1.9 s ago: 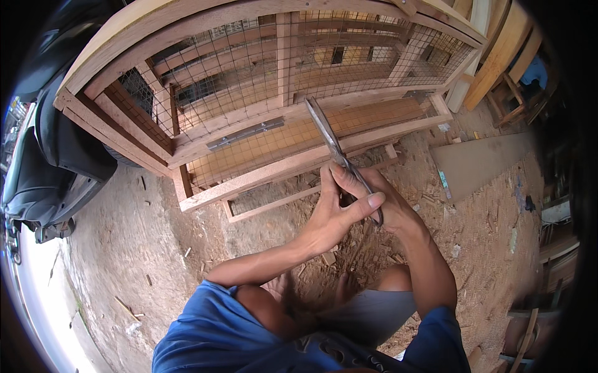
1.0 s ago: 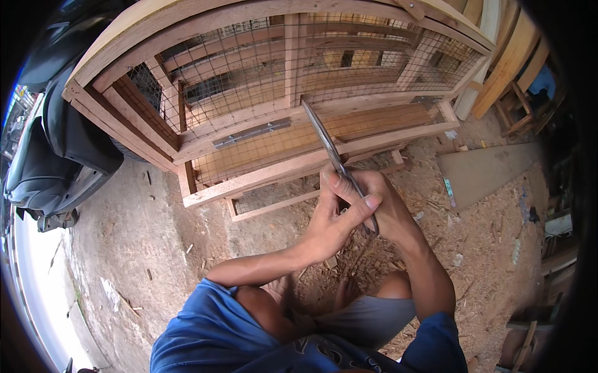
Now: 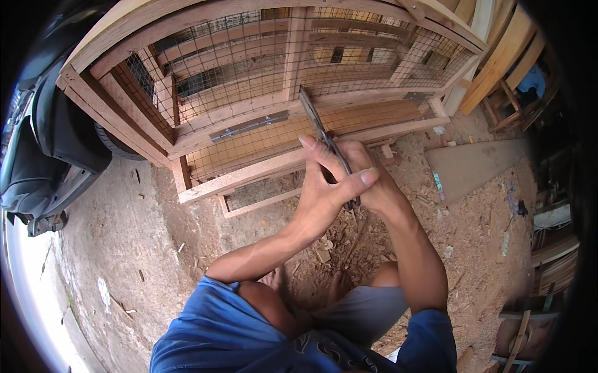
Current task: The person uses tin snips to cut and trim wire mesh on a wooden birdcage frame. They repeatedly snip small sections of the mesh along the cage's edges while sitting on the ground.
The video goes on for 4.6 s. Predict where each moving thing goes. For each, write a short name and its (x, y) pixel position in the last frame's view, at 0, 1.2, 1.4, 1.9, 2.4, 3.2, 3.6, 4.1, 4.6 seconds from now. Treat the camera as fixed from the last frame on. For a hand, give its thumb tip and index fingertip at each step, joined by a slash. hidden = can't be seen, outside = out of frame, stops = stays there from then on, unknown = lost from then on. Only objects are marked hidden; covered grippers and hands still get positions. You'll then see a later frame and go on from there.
metal tin snips with loop handles: (331, 147) (341, 161) (346, 157) (346, 152) (343, 145) (342, 147) (346, 153) (346, 146) (349, 135)
left hand: (371, 172)/(345, 146) (380, 210)/(349, 169) (373, 199)/(350, 161) (367, 183)/(349, 155) (360, 170)/(343, 146) (361, 166)/(347, 143) (355, 178)/(355, 148) (351, 153)/(351, 133) (350, 143)/(354, 124)
right hand: (309, 143)/(330, 180) (340, 177)/(343, 199) (362, 155)/(345, 196) (371, 140)/(352, 195) (365, 131)/(349, 186) (366, 134)/(348, 178) (352, 154)/(341, 188) (348, 167)/(368, 164) (359, 156)/(379, 158)

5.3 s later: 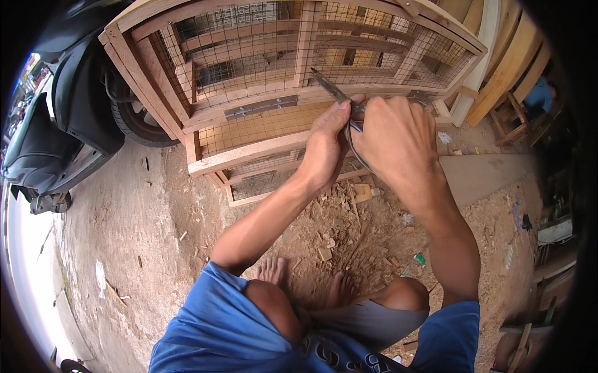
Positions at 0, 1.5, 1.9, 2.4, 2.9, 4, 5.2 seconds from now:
metal tin snips with loop handles: (352, 107) (343, 112) (344, 114) (359, 143) (344, 139) (325, 129) (329, 147)
left hand: (343, 101)/(363, 99) (338, 116)/(373, 112) (335, 116)/(369, 116) (357, 136)/(376, 133) (361, 148)/(354, 134) (315, 117)/(323, 119) (324, 131)/(325, 133)
right hand: (367, 125)/(378, 127) (356, 132)/(372, 137) (356, 132)/(368, 138) (348, 155)/(367, 166) (345, 144)/(332, 157) (334, 128)/(319, 150) (325, 163)/(316, 155)

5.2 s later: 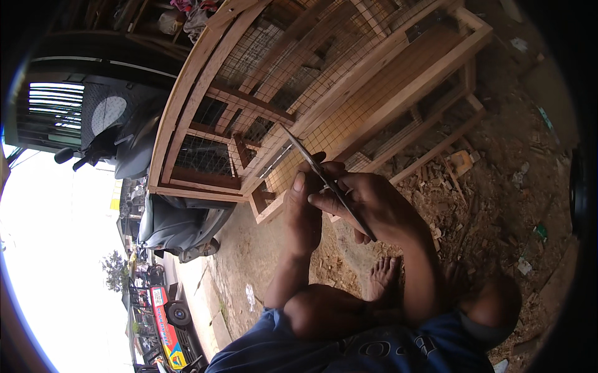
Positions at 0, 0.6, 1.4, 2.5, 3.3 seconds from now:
metal tin snips with loop handles: (325, 177) (330, 157) (327, 150) (311, 151) (325, 140)
left hand: (295, 177)/(328, 158) (319, 155)/(334, 135) (314, 149)/(331, 124) (298, 139)/(318, 121) (301, 130)/(317, 121)
right hand: (315, 201)/(323, 186) (336, 187)/(352, 158) (347, 166)/(355, 164) (349, 191)/(358, 168) (386, 186)/(386, 130)

